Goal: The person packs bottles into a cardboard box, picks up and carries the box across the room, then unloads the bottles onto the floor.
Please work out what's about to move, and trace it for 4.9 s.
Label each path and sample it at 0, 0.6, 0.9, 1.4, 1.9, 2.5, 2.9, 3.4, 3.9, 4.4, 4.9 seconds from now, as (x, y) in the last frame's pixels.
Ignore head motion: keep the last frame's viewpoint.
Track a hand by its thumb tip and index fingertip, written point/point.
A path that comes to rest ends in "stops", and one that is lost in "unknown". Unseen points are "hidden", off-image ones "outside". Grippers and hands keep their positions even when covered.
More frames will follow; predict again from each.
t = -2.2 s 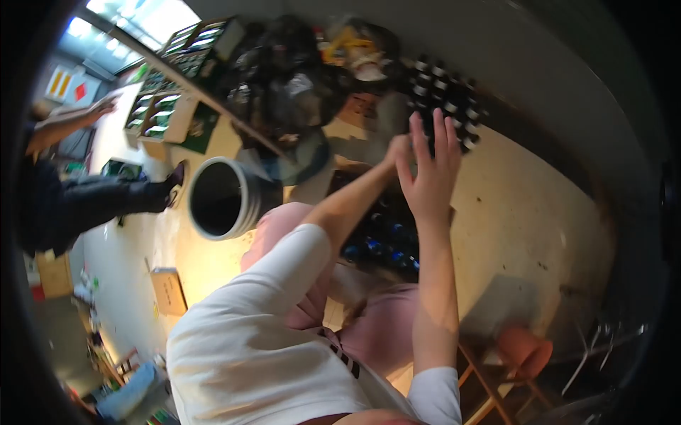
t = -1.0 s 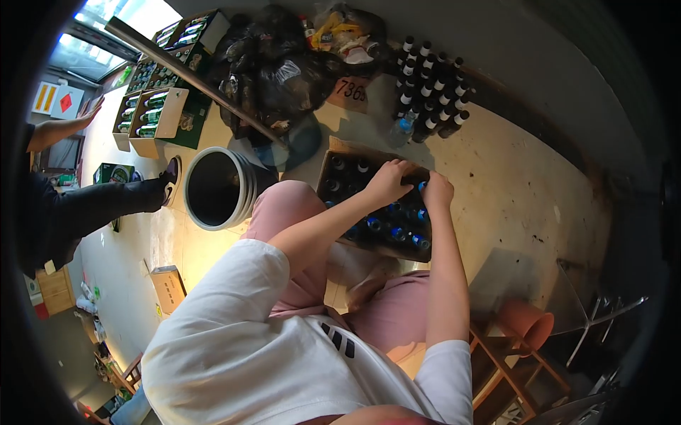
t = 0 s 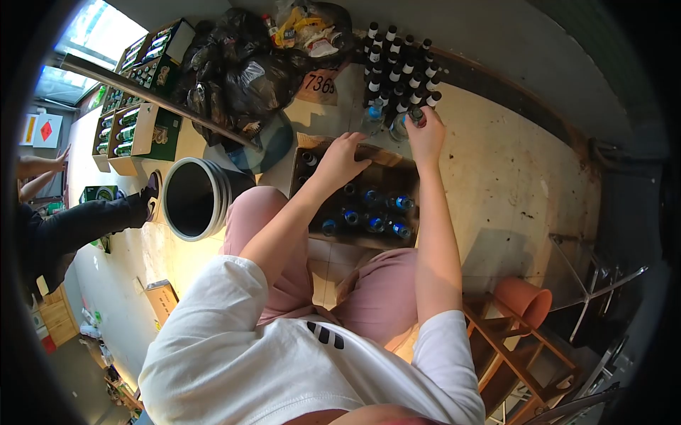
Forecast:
clear bottle with blue label: (404, 125) (389, 132) stops
clear bottle with blue label: (369, 198) (369, 198) (369, 198) (369, 198) (368, 192) (418, 154) (432, 131) (418, 122) stops
clear bottle with blue label: (399, 203) (399, 203) (399, 203) (399, 203) (399, 203) (399, 203) (399, 203) (399, 203) (399, 203) (398, 202) (397, 187)
left hand: (367, 161)/(365, 137) (355, 167)/(349, 146) (352, 170)/(347, 150) (359, 181)/(358, 158) (363, 181)/(361, 159) (374, 172)/(368, 151) (371, 171)/(363, 150) (364, 169)/(355, 150) (362, 171)/(354, 151) (375, 183)/(370, 160) (378, 182)/(375, 162)
right hand: (407, 117)/(418, 115) (393, 126)/(400, 123) (397, 120)/(406, 115) (369, 182)/(378, 166) (371, 189)/(370, 181) (434, 133)/(449, 139) (437, 120)/(448, 124) (420, 119)/(428, 115) (417, 114)/(431, 107) (396, 195)/(410, 190) (407, 186)/(413, 178)

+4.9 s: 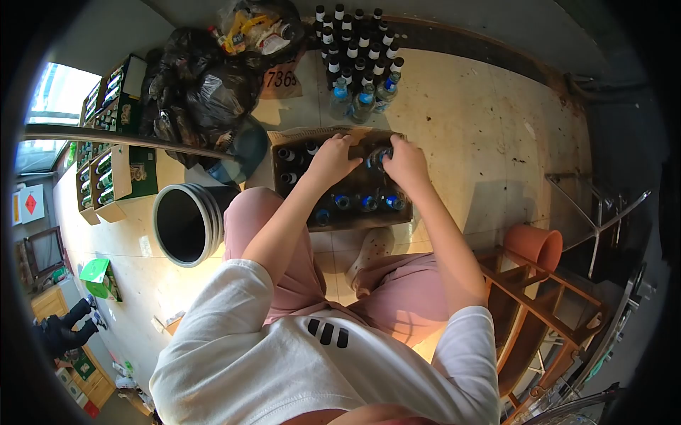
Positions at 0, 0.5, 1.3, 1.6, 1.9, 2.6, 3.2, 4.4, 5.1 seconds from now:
clear bottle with blue label: (378, 160) (400, 112) (381, 110) (381, 111) (376, 105) stops
brown bottle with white label: (334, 175) (334, 175) (334, 175) (334, 175) (334, 175) (330, 176) (314, 122) (317, 105) (318, 97)
left hand: (359, 160)/(351, 142) (358, 153)/(350, 134) (336, 157)/(326, 140) (333, 158)/(324, 141) (326, 153)/(317, 136) (318, 155)/(309, 137) (320, 135)/(318, 112) (319, 98)/(311, 91) (323, 91)/(315, 84)
right hand: (389, 157)/(394, 148) (407, 97)/(422, 97) (387, 103)/(395, 95) (388, 104)/(396, 97) (352, 124)/(358, 108) (334, 181)/(327, 170) (323, 131)/(328, 112) (340, 166)/(328, 143) (340, 162)/(328, 142)

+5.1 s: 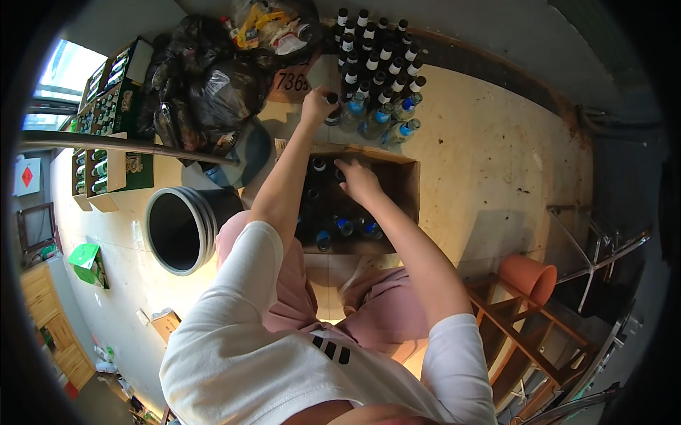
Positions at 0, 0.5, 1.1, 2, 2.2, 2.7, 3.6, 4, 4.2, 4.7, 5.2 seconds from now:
brown bottle with white label: (339, 173) (337, 173) (358, 147) (335, 127) stops
brown bottle with bare neck: (314, 193) (314, 193) (314, 193) (314, 193) (314, 193) (314, 193) (320, 168) (313, 122) (300, 100) (306, 115) (311, 117)
left hand: (337, 103)/(329, 94) (319, 123)/(309, 97) (355, 151)/(365, 132) (340, 128)/(335, 117) (338, 128)/(337, 116) (317, 133)/(307, 110) (308, 173)/(313, 155) (315, 126)/(307, 117) (306, 92)/(290, 96) (309, 112)/(298, 101) (312, 115)/(306, 97)
right hand: (348, 184)/(337, 162) (338, 178)/(336, 166) (353, 147)/(365, 133) (366, 170)/(375, 158) (360, 187)/(367, 172) (324, 200)/(320, 180) (316, 159)/(324, 145) (325, 136)/(339, 111) (338, 159)/(347, 135) (350, 192)/(353, 174) (349, 199)/(352, 183)

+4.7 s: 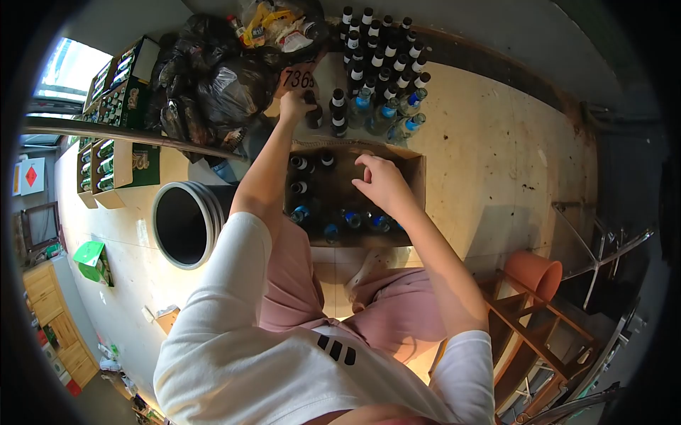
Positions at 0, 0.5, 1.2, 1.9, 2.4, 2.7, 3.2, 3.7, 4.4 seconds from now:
brown bottle with white label: (327, 160) (327, 160) (322, 159) (324, 152) (272, 94) (283, 111) (294, 116) stops
left hand: (315, 108)/(305, 97) (318, 111)/(313, 93) (295, 156)/(288, 140) (323, 158)/(331, 134) (285, 91)/(274, 94) (293, 103)/(278, 106) (300, 114)/(290, 116) (288, 128)/(282, 116) (280, 149)/(265, 128)
right hand: (357, 183)/(360, 166) (357, 191)/(360, 175) (325, 163)/(328, 152) (328, 155)/(337, 137) (337, 148)/(360, 102) (345, 159)/(358, 125) (352, 184)/(359, 161) (338, 185)/(343, 166) (295, 169)/(297, 157)

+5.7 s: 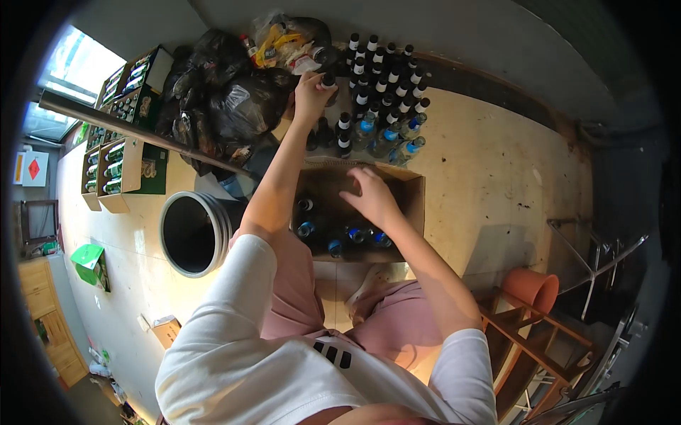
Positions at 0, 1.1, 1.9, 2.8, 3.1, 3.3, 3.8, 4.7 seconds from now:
brown bottle with white label: (329, 88) (332, 111) stops
brown bottle with white label: (305, 205) (305, 205) (305, 205) (305, 88) (306, 78) (310, 97) (314, 107) hidden
left hand: (335, 88)/(328, 77) (331, 117)/(323, 93) (303, 165)/(295, 140) (314, 92)/(300, 92) (313, 73)/(301, 67) (315, 93)/(304, 89) (316, 109)/(310, 99) (329, 151)/(315, 125)
right hand: (345, 195)/(351, 176) (347, 213)/(350, 200) (307, 214)/(305, 202) (329, 165)/(343, 135) (333, 199)/(340, 176) (343, 209)/(348, 188) (347, 216)/(352, 199) (307, 239)/(301, 223)

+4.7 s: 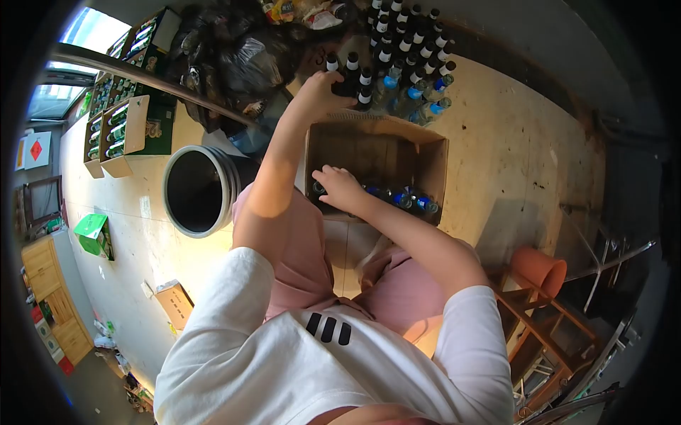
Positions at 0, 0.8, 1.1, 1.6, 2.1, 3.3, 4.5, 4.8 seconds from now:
clear bottle with blue label: (319, 188) (367, 116) (397, 81) (390, 88) (385, 103) stops
clear bottle with blue label: (371, 192) (371, 192) (371, 192) (371, 192) (371, 192) (372, 169) (421, 109) (412, 113)
left hand: (353, 101)/(339, 74) (364, 89)/(382, 73) (402, 94)/(414, 64) (388, 102)/(389, 80) (378, 116)/(376, 96) (373, 135)/(378, 116) (369, 148)/(378, 130) (369, 149)/(377, 123)
right hand: (323, 196)/(317, 178) (382, 113)/(398, 104) (407, 82)/(418, 72) (393, 93)/(402, 81) (387, 102)/(393, 93) (385, 168)/(391, 157) (425, 102)/(439, 98) (413, 111)/(424, 102)

